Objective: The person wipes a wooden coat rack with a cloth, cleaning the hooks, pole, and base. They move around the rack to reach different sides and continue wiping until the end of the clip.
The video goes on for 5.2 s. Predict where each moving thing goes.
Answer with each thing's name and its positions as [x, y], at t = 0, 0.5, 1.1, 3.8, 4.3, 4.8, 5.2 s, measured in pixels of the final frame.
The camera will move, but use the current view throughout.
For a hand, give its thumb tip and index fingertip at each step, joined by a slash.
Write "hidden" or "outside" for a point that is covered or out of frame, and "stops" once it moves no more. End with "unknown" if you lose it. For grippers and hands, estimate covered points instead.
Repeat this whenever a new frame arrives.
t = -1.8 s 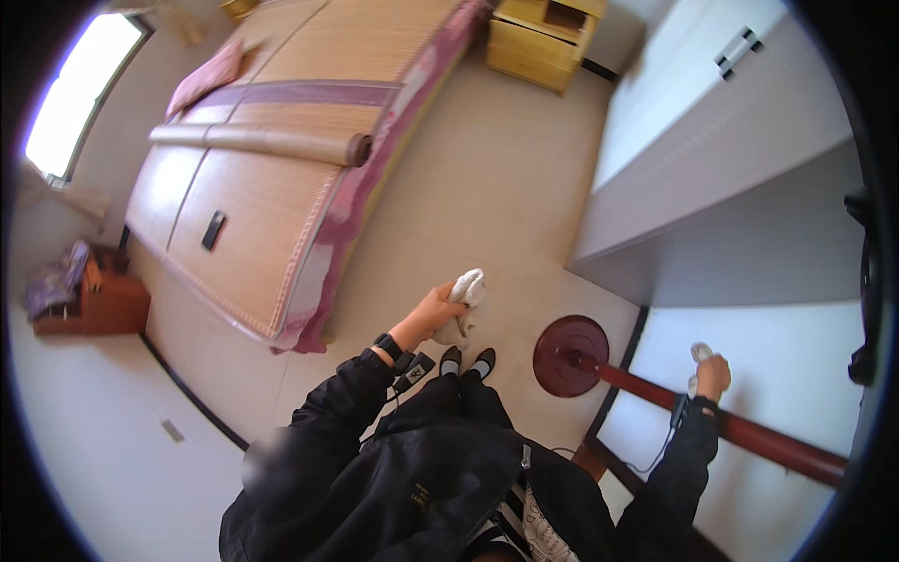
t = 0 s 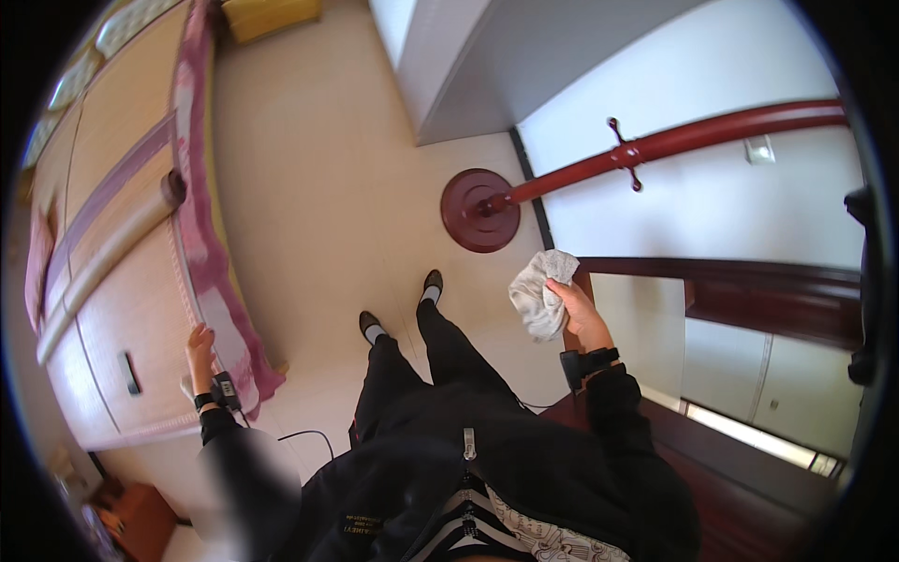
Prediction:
white cleaning cloth: [541, 294] [700, 185] [644, 158] [608, 180] [571, 180] [523, 205] [509, 211]
left hand: [204, 340]/[195, 332] [565, 190]/[576, 152] [614, 165]/[623, 126] [569, 112]/[572, 102] unknown
right hand: [549, 277]/[539, 270] [720, 196]/[702, 168] [641, 159]/[633, 149] [584, 187]/[594, 171] [556, 177]/[570, 170] [512, 190]/[535, 187] [505, 204]/[523, 195]

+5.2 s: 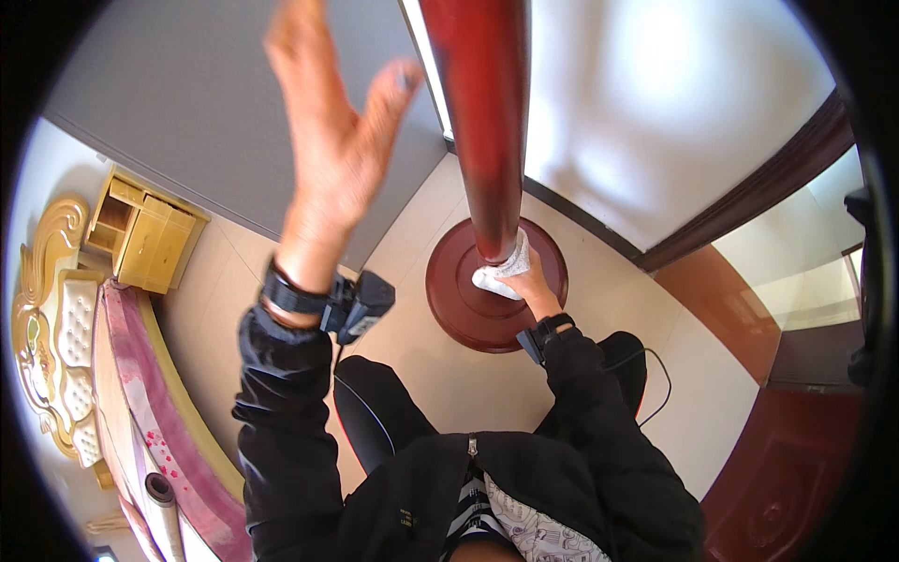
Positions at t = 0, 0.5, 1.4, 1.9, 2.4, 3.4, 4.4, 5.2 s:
white cleaning cloth: [503, 270] [572, 289] outside [517, 150] [491, 237] [485, 255] [504, 242] [478, 268]
left hand: [405, 68]/outside [480, 294]/[485, 266] outside [538, 171]/[498, 106] [489, 233]/[497, 226] [496, 267]/[488, 248] [505, 217]/[484, 185] [505, 223]/[478, 179]
right hand: [487, 265]/[504, 229] [550, 300]/[564, 252] [475, 206]/[539, 102] [568, 212]/[539, 149] [537, 235]/[534, 214] [493, 281]/[505, 265] [513, 227]/[495, 219] [489, 212]/[472, 214]

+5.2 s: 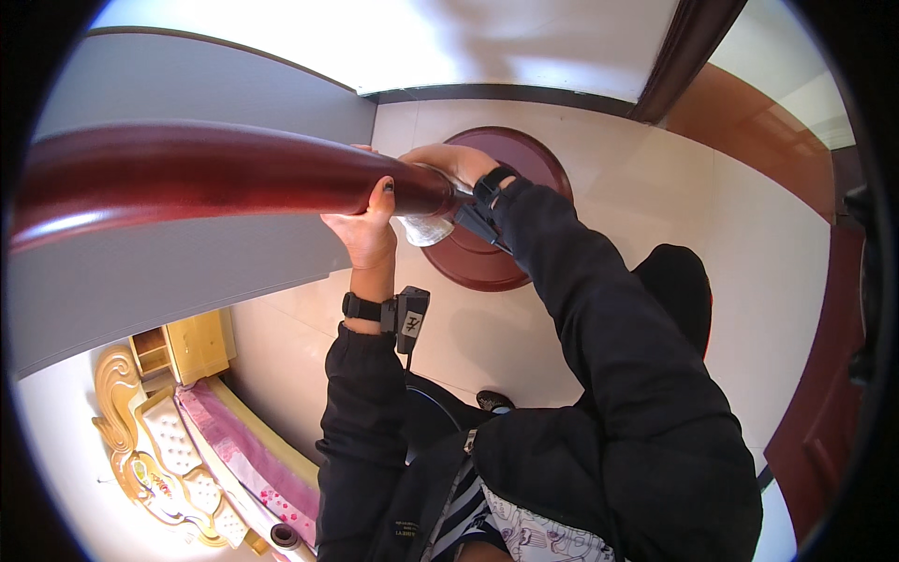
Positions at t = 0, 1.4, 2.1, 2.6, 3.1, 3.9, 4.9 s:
white cleaning cloth: [426, 225] [445, 280] [321, 369] [362, 322] [324, 313] [429, 294] [494, 222]
left hand: [392, 177]/[340, 148] [386, 270]/[393, 268] [255, 380]/[278, 363] [298, 300]/[321, 277] [303, 319]/[301, 270] [409, 297]/[415, 278] [501, 305]/[501, 251]
right hand: [402, 161]/[388, 172] [514, 234]/[475, 232] [424, 318]/[424, 283] [326, 296]/[336, 282] [344, 306]/[326, 218] [426, 279]/[426, 262] [506, 229]/[482, 199]

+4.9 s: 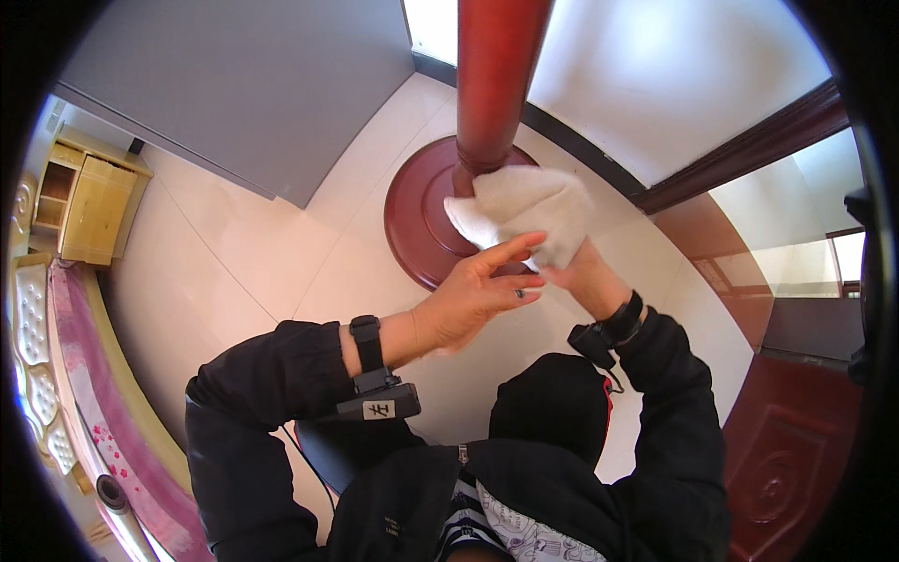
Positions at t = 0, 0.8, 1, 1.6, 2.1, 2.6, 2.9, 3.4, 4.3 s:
white cleaning cloth: [527, 211] [518, 147] [508, 159] [512, 184] [486, 202] [501, 192] [502, 190] [533, 217] [445, 180]
left hand: [515, 292]/[529, 239] [596, 52]/outside [550, 20]/outside [595, 57]/outside [608, 69]/[546, 9] [607, 58]/[545, 7] [592, 46]/outside [476, 87]/[426, 54] [457, 172]/[453, 166]
right hand: [542, 221]/[521, 186] [482, 163]/[480, 123] [490, 171]/[477, 150] [476, 184]/[469, 157] [446, 210]/[492, 170] [479, 217]/[463, 169] [483, 214]/[466, 172] [539, 224]/[526, 204] [531, 97]/[534, 32]

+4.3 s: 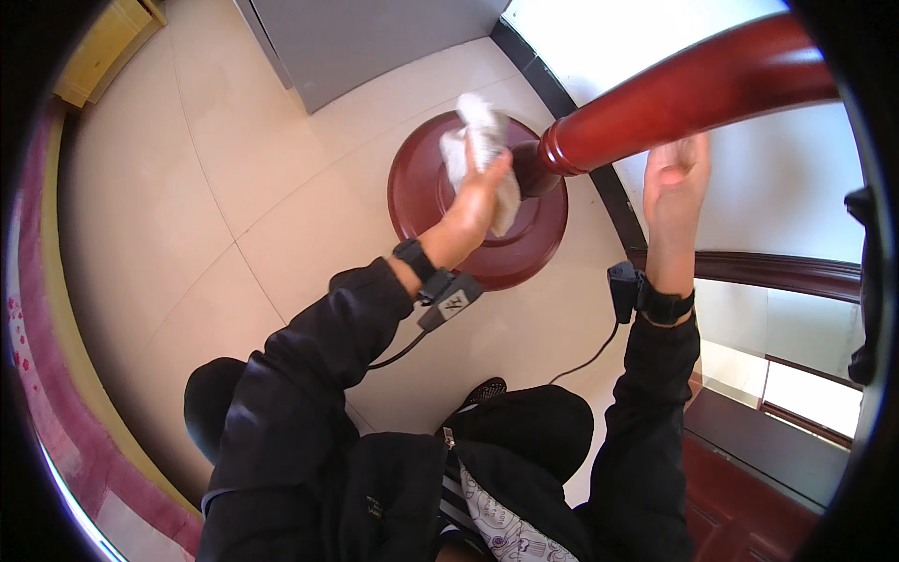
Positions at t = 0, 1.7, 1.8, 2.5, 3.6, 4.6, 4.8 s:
white cleaning cloth: [482, 157] [503, 206] [506, 207] [563, 165] [519, 176] [516, 184] [512, 197]
left hand: [503, 156]/[494, 147] [544, 223]/[519, 207] [545, 221]/[520, 206] [557, 202]/[546, 167] [531, 196]/[538, 142] [524, 186]/[522, 136] [526, 185]/[522, 135]
right hand: [655, 142]/[674, 85] [661, 93]/[701, 78] [660, 92]/[702, 78] [618, 121]/[648, 84] [556, 145]/[507, 133] [537, 186]/[507, 170] [528, 200]/[507, 185]

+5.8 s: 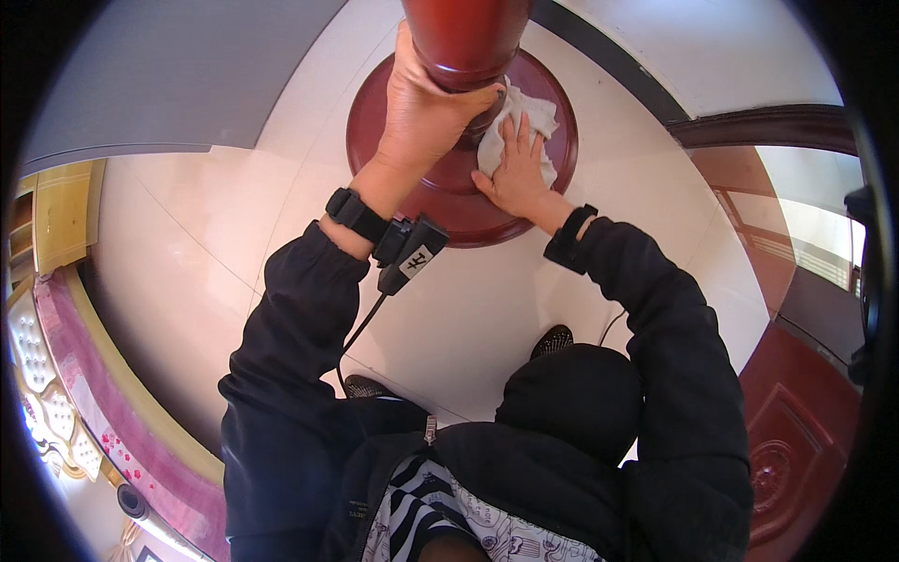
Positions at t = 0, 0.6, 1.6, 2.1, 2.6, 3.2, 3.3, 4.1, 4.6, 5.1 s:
white cleaning cloth: [518, 131] [480, 177] [457, 190] [489, 196] [528, 149] [527, 66] [520, 52] [545, 122] [469, 197] [414, 138]
left hand: [499, 94]/[453, 27] [509, 80]/[455, 2] [503, 85]/[465, 24] [501, 79]/[460, 25] [497, 88]/[458, 33] [497, 96]/[465, 51] [496, 94]/[456, 43] [462, 145]/[428, 113] [448, 156]/[438, 156] [452, 159]/[429, 115]
right hand: [474, 176]/[500, 131] [440, 241]/[416, 200] [414, 241]/[412, 229] [503, 250]/[480, 244] [524, 182]/[511, 156] [511, 83]/[514, 49] [501, 75]/[502, 43] [529, 121]/[511, 102] [469, 169]/[450, 162] [525, 163]/[527, 131]

